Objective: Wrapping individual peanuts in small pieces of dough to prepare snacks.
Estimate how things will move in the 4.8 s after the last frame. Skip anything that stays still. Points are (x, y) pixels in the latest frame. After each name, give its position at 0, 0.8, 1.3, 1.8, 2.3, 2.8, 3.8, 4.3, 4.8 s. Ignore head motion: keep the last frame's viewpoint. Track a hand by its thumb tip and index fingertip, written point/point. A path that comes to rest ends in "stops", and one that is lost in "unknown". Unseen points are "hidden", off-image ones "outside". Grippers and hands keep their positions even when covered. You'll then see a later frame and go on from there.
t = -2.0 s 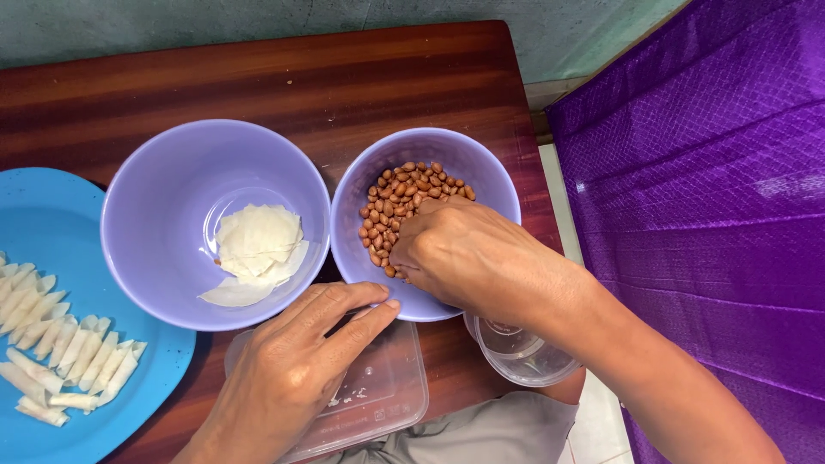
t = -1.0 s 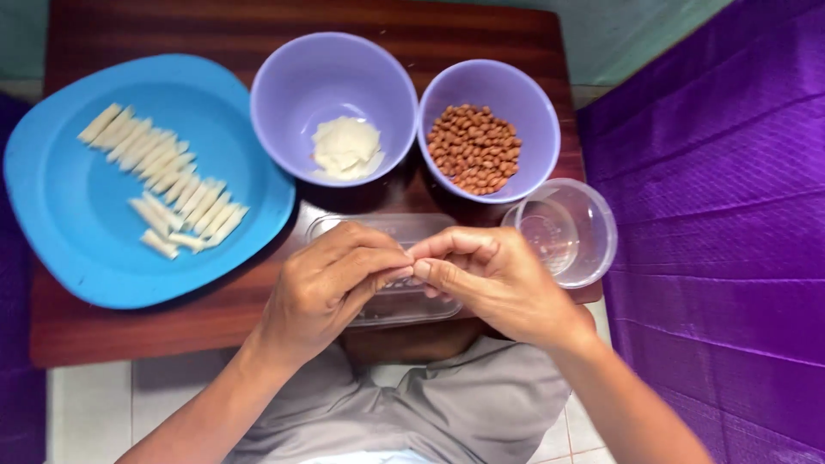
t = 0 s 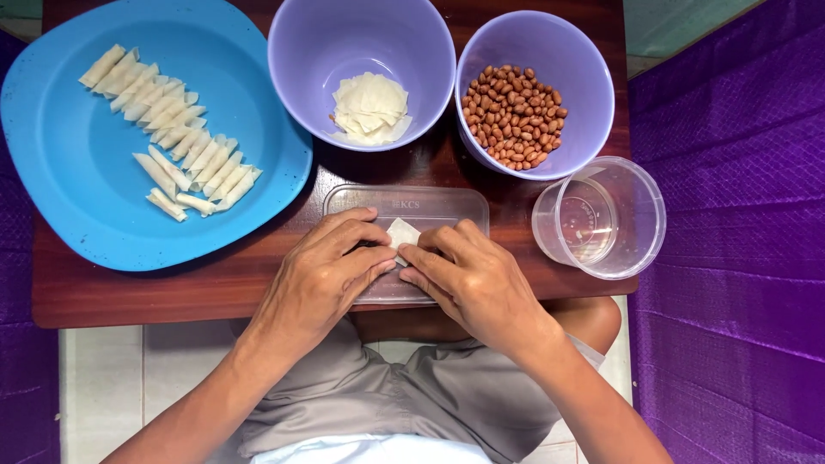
left hand: (386, 258)/(394, 256) (389, 257)/(396, 253) (394, 260)/(394, 257) (397, 266)/(397, 259) (393, 260)/(393, 260) (390, 258)/(395, 254) (390, 253)/(392, 249) stops
right hand: (408, 264)/(402, 254) (406, 246)/(407, 251) (405, 262)/(406, 255) (407, 255)/(404, 254) (411, 264)/(400, 261) (404, 255)/(401, 255) (404, 250)/(400, 247) stops

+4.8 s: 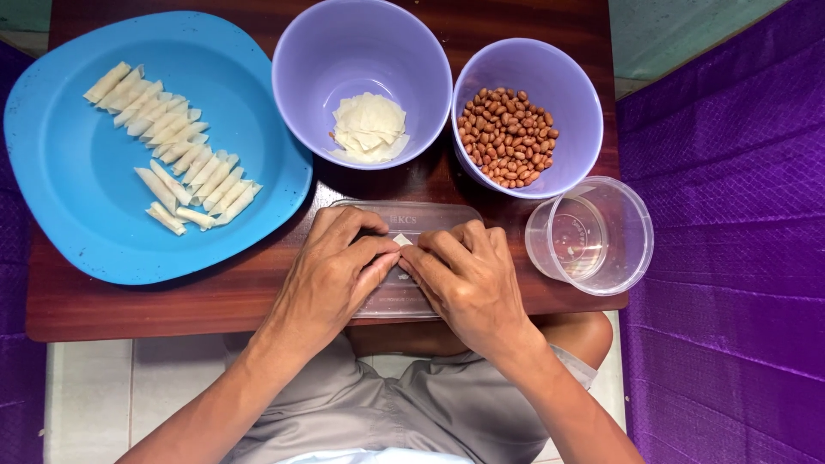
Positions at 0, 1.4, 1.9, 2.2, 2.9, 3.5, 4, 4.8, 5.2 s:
small white dough wrapper: (401, 242) (440, 246) (433, 250) (433, 245) (420, 241) (399, 244) (406, 252) (418, 254) (424, 252)
left hand: (393, 256)/(397, 252) (443, 253)/(440, 248) (445, 266)/(434, 258) (440, 260)/(442, 251) (421, 250)/(431, 236) (392, 245)/(398, 242) (408, 276)/(411, 243) (422, 266)/(427, 253) (431, 267)/(432, 262)
right hand: (407, 254)/(406, 254) (443, 266)/(439, 251) (439, 258)/(438, 256) (441, 254)/(441, 252) (426, 254)/(429, 239) (392, 258)/(397, 253) (407, 253)/(406, 247) (425, 268)/(462, 227) (428, 268)/(458, 214)

